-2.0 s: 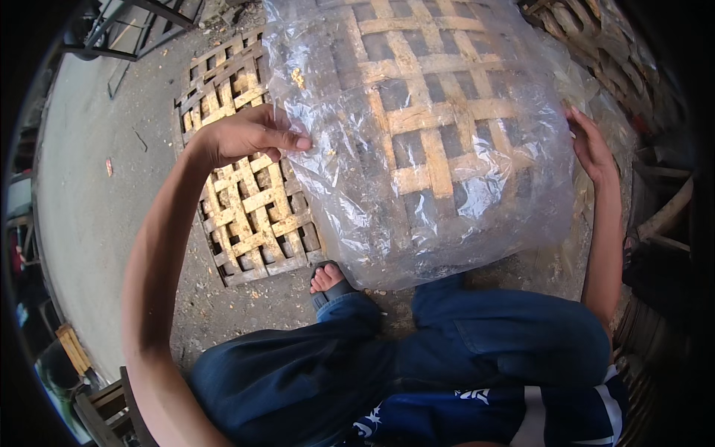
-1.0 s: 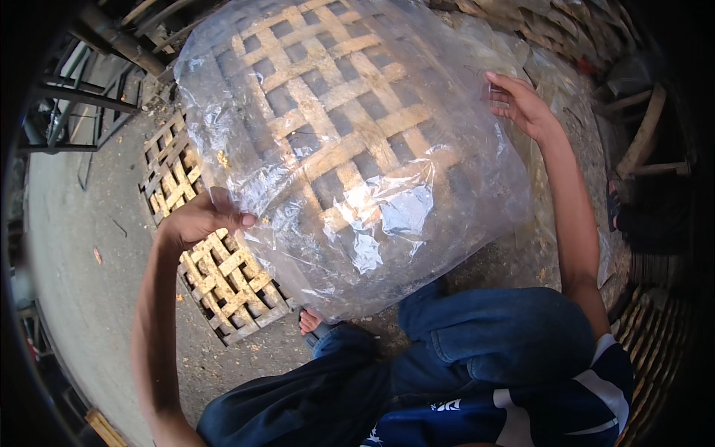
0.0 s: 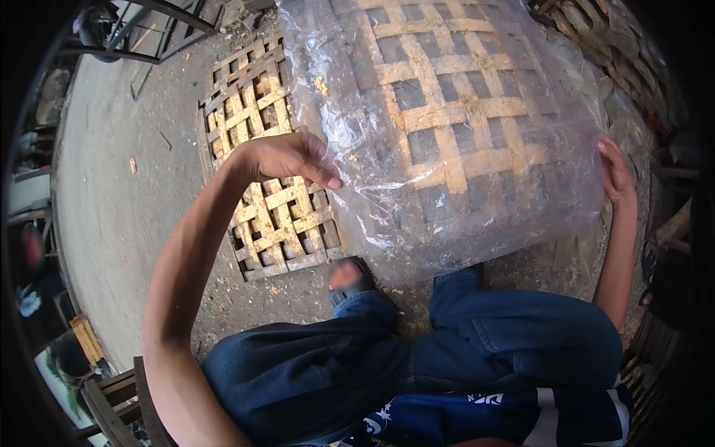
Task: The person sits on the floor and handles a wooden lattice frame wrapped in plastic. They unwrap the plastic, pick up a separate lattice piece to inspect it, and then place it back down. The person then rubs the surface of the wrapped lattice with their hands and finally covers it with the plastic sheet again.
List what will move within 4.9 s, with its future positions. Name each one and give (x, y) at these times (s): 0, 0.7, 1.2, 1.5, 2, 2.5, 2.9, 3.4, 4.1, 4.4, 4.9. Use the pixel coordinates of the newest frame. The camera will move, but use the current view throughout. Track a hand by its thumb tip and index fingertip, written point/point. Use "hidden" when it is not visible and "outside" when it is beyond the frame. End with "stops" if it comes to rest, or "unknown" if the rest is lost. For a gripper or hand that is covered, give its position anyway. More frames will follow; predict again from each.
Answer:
clear plastic sheet: (447, 98) (443, 93) (439, 78) (439, 74) (428, 66) (435, 83) (440, 90) (439, 87) (434, 88) (438, 88) (440, 84)
left hand: (340, 191)/(332, 187) (298, 76)/(307, 109) (284, 25)/(291, 22) (274, 10)/outside outside outside (319, 36)/outside (215, 102)/(210, 84) (171, 129)/(163, 111) (242, 67)/(234, 61) (292, 51)/(301, 62)
right hand: (598, 141)/(589, 135) (589, 130)/(578, 126) (546, 52)/(540, 52) (546, 47)/(539, 38) (547, 62)/(537, 53) (550, 61)/(539, 54) (555, 63)/(557, 56) (548, 58)/(547, 53) (540, 55)/(540, 48) (546, 55)/(544, 49) (547, 61)/(541, 59)

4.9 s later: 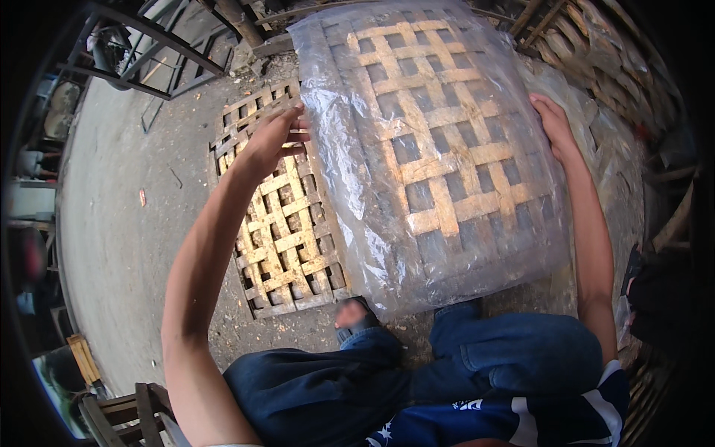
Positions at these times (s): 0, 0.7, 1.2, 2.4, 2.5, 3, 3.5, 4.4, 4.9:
left hand: (300, 105)/(307, 115) (304, 108)/(307, 108) (218, 173)/(211, 164) (384, 166)/(385, 122) (376, 167)/(376, 124) (373, 169)/(371, 125) (377, 167)/(374, 123) (376, 169)/(371, 123) (380, 167)/(378, 122)
right hand: (532, 98)/(526, 96) (531, 99)/(525, 96) (544, 88)/(549, 82) (561, 83)/(570, 69) (542, 83)/(548, 64) (474, 151)/(464, 117) (519, 103)/(521, 85) (505, 110)/(507, 76) (520, 103)/(525, 73)

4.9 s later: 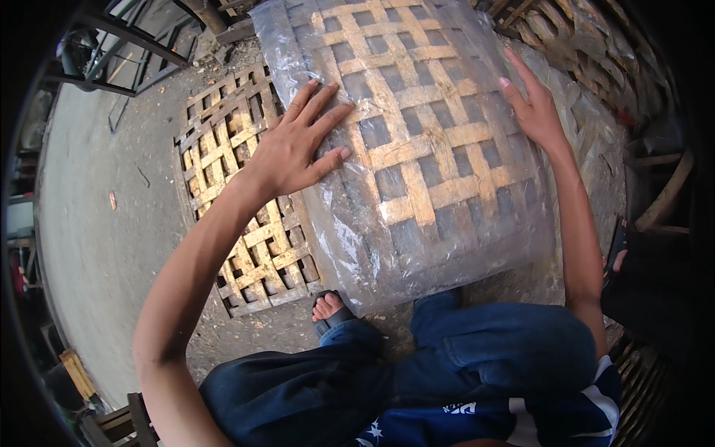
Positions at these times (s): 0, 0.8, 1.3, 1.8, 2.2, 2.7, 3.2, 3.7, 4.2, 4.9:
right hand: (501, 81)/(507, 52) (412, 138)/(405, 77) (503, 73)/(515, 41) (452, 123)/(458, 74) (397, 246)/(377, 181) (501, 112)/(513, 77) (479, 102)/(490, 64) (434, 125)/(427, 80) (506, 62)/(514, 38) (509, 65)/(505, 60)

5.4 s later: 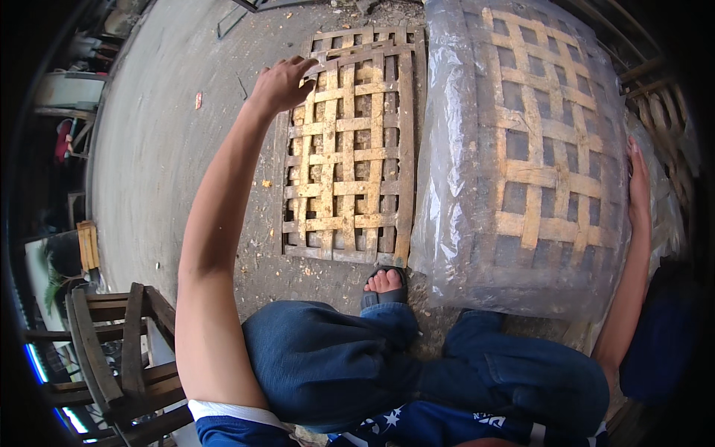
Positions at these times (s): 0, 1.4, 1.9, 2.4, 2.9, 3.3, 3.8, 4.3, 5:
woven bamboo lattice panel: (349, 154) (350, 154) (345, 146) (296, 94) (213, 24) (261, 38) (255, 34) (266, 20) (310, 14)
left hand: (310, 81)/(313, 60) (304, 141)/(287, 143) (291, 131)/(285, 140) (244, 47)/(229, 66) (139, 33)/(151, 51) (208, 58)/(220, 69) (209, 55)/(203, 49) (220, 16)/(223, 10) (247, 7)/outside
right hand: (635, 144)/(629, 137) (620, 146)/(627, 127) (610, 149)/(616, 130) (607, 148)/(613, 128) (605, 143)/(612, 124) (603, 140)/(610, 122) (599, 143)/(607, 124) (598, 146)/(607, 126) (586, 148)/(598, 124)

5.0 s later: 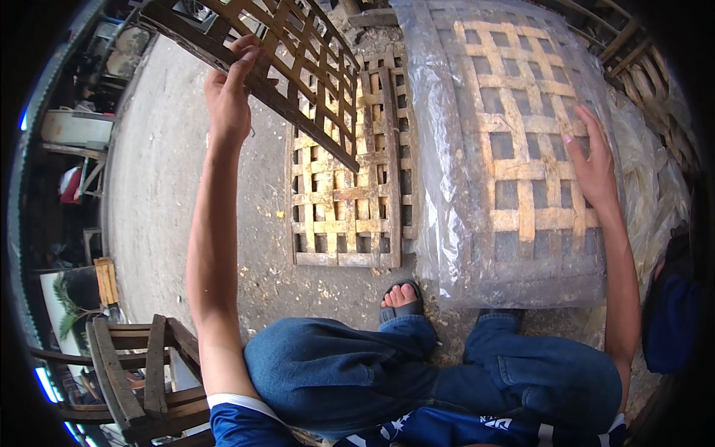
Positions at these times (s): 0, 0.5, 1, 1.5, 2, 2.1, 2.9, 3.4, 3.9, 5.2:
woven bamboo lattice panel: (296, 58) (291, 58) (296, 55) (259, 98) (254, 109) (252, 111) (250, 122) (255, 120) (257, 114) (272, 118)
left hand: (243, 53)/(257, 42) (222, 47)/(261, 40) (226, 18)/(247, 31) (215, 130)/(250, 131) (124, 147)/(121, 133) (123, 154)/(121, 142) (140, 160)/(135, 145) (150, 154)/(141, 143) (148, 155)/(142, 140) (131, 169)/(128, 152)
right hand: (570, 134)/(577, 108) (567, 134)/(573, 104) (513, 125)/(502, 92) (320, 188)/(318, 158) (301, 198)/(295, 189) (298, 196)/(294, 188) (327, 189)/(275, 160) (335, 193)/(275, 157) (333, 194)/(274, 159) (391, 225)/(352, 192)

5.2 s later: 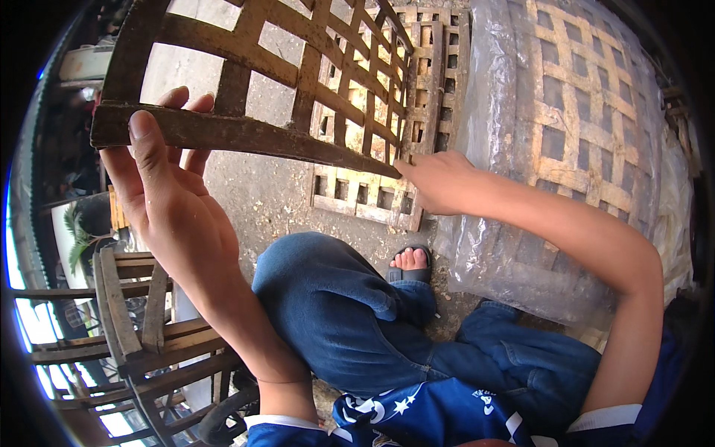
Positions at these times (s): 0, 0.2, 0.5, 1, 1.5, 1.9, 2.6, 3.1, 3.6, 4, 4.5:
woven bamboo lattice panel: (307, 61) (312, 61) (306, 61) (308, 60) (316, 55) (304, 50) (306, 37) (282, 69) (292, 67) (279, 64) (257, 76)
left hand: (130, 121)/(132, 98) (129, 118)/(135, 99) (130, 123)/(133, 100) (130, 121)/(129, 96) (132, 118)/(135, 91) (136, 122)/(138, 93) (135, 133)/(147, 102) (70, 225)/(120, 205) (67, 245)/(119, 206) (97, 202)/(108, 183) (338, 66)/(319, 35)
right hand: (419, 190)/(384, 147) (384, 185)/(353, 127) (398, 199)/(378, 157) (382, 175)/(361, 139) (389, 173)/(371, 146) (381, 190)/(367, 156) (392, 152)/(366, 89) (406, 35)/outside outside (389, 8)/outside (384, 6)/outside

